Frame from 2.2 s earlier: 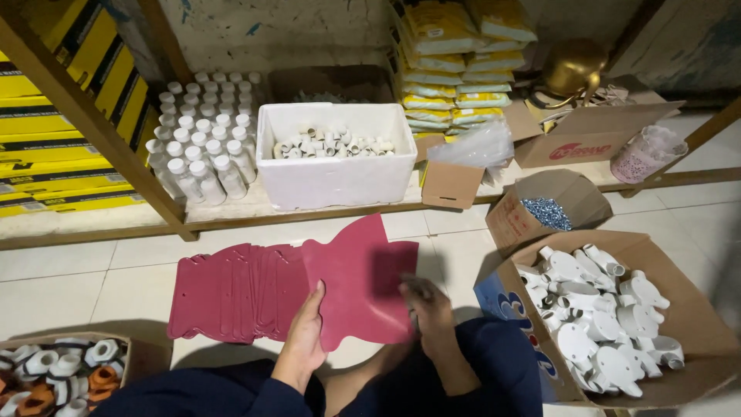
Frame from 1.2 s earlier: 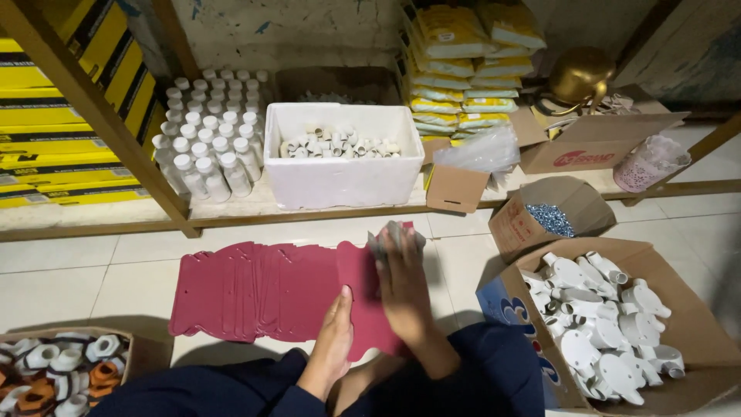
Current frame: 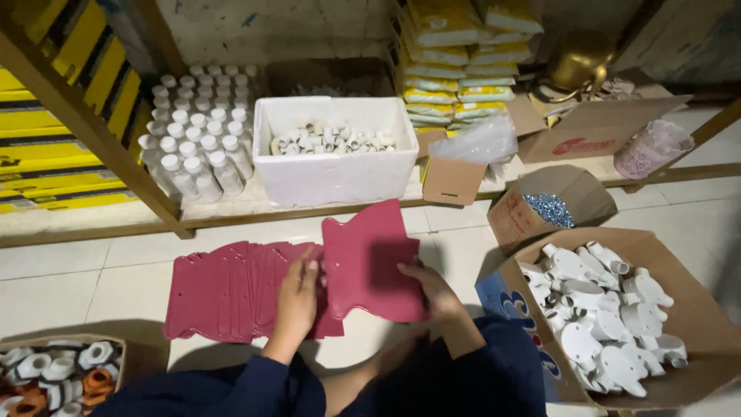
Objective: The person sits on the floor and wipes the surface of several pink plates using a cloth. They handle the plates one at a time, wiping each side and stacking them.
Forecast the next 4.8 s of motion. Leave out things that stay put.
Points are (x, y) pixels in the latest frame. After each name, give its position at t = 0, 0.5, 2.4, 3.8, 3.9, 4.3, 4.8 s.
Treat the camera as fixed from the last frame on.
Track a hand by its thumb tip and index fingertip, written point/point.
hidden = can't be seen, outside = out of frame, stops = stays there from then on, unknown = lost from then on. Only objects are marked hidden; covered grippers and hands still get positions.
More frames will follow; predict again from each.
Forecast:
grey cloth: (417, 273) (421, 268) (374, 264) (396, 267) (370, 282) (428, 261) (438, 281)
pink plastic plate: (370, 264) (317, 281) (297, 290) stops
pink plastic plate: (412, 248) (412, 248) (446, 232) (409, 213) (401, 212) (357, 201) (419, 270)
left hand: (318, 266)/(313, 249) (297, 286)/(290, 281) (381, 299)/(381, 273) (335, 259)/(326, 255) (333, 257)/(324, 253) (321, 260)/(309, 236) (332, 265)/(333, 227)
right hand: (388, 262)/(391, 262) (418, 251)/(419, 256) (364, 284)/(352, 257) (375, 292)/(371, 261) (365, 300)/(357, 269) (437, 256)/(429, 250) (421, 264)/(415, 252)

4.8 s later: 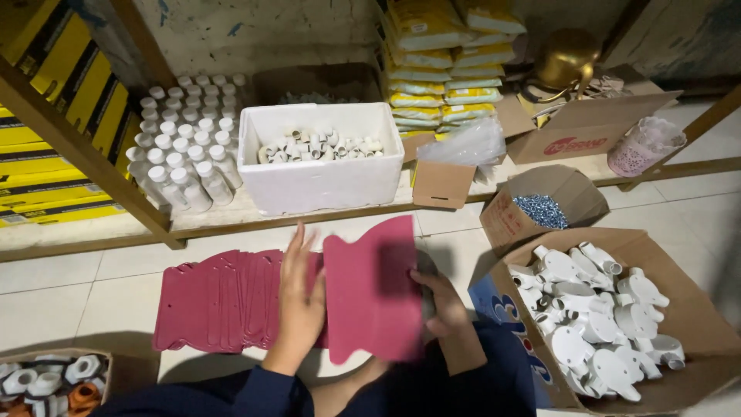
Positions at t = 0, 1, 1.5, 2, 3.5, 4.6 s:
grey cloth: (426, 290) (346, 271) (346, 284) (403, 266) hidden (363, 306)
pink plastic plate: (373, 290) (368, 292) (326, 265) (270, 245) (294, 293) (294, 292)
pink plastic plate: (402, 292) (402, 292) (402, 292) (402, 292) (355, 273) (360, 253)
left hand: (315, 278)/(316, 239) (317, 285)/(345, 274) (301, 278)/(333, 275) (274, 270)/(281, 258) (314, 339)/(316, 304) (360, 292)/(360, 294)
right hand: (408, 273)/(403, 261) (338, 298)/(326, 263) (327, 313)/(327, 274) (411, 263)/(408, 247) (375, 321)/(372, 299) (365, 310)/(372, 290)

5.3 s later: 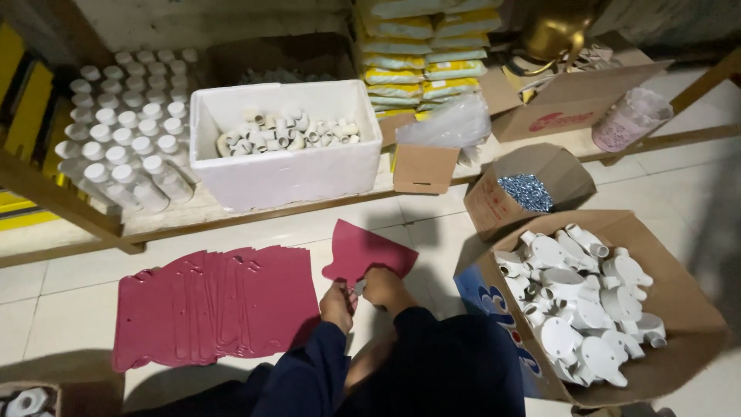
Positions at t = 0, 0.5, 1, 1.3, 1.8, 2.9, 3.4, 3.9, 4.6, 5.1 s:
grey cloth: (361, 286) (364, 273) (368, 258) (316, 263) (330, 252) (410, 265) (314, 282) (319, 290) (345, 305) (310, 281)
pink plastic plate: (368, 255) (373, 267) (344, 271) (332, 263) (321, 301) (357, 263) (330, 284) (264, 273) (280, 313) (275, 301)
stack of pink plates: (214, 307) (214, 307) (214, 307) (214, 307) (214, 307) (214, 307) (214, 307) (214, 307) (214, 307) (240, 304)
left hand: (346, 283)/(350, 285) (348, 286)/(352, 288) (329, 277)/(330, 281) (280, 277)/(283, 267) (285, 293)/(288, 282) (298, 289)/(310, 262) (286, 285)/(307, 268) (244, 279)/(263, 262) (227, 301)/(244, 262) (147, 287)/(137, 312)
right hand: (364, 289)/(366, 283) (392, 267)/(395, 263) (360, 267)/(362, 260) (305, 281)/(295, 253) (318, 272)/(308, 240) (393, 251)/(391, 245) (309, 301)/(299, 264) (321, 310)/(314, 275) (330, 288)/(336, 271) (303, 285)/(317, 281)

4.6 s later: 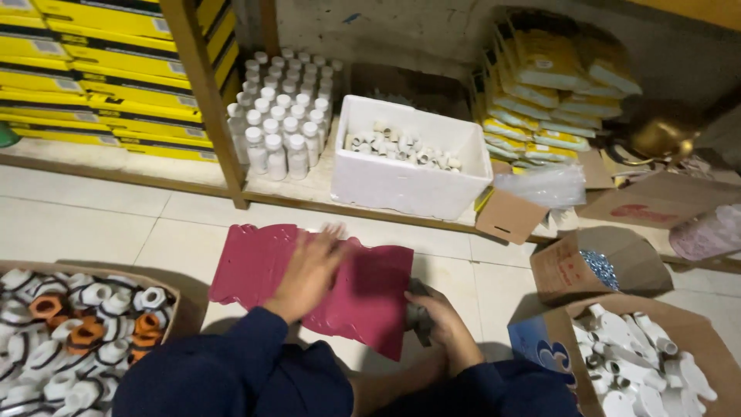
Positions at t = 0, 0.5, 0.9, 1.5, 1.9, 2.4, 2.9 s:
grey cloth: (418, 310) (380, 281) (359, 279) (357, 291) (364, 299) (409, 323) (409, 323)
pink plastic plate: (368, 297) (348, 290) (329, 284) hidden hidden hidden hidden
stack of pink plates: (278, 276) (308, 282) (305, 280) (322, 275) (332, 274) (351, 297) (355, 299)
left hand: (320, 272)/(347, 243) (241, 240)/(221, 259) (268, 231)/(245, 262) (333, 248)/(282, 253) (365, 275)/(302, 256) (349, 292)/(317, 282) (351, 301)/(318, 294)
right hand: (401, 293)/(405, 281) (368, 284)/(378, 285) (343, 286)/(355, 284) (345, 280)/(351, 286) (352, 275)/(353, 279) (425, 247)/(449, 220) (428, 196)/(432, 181)

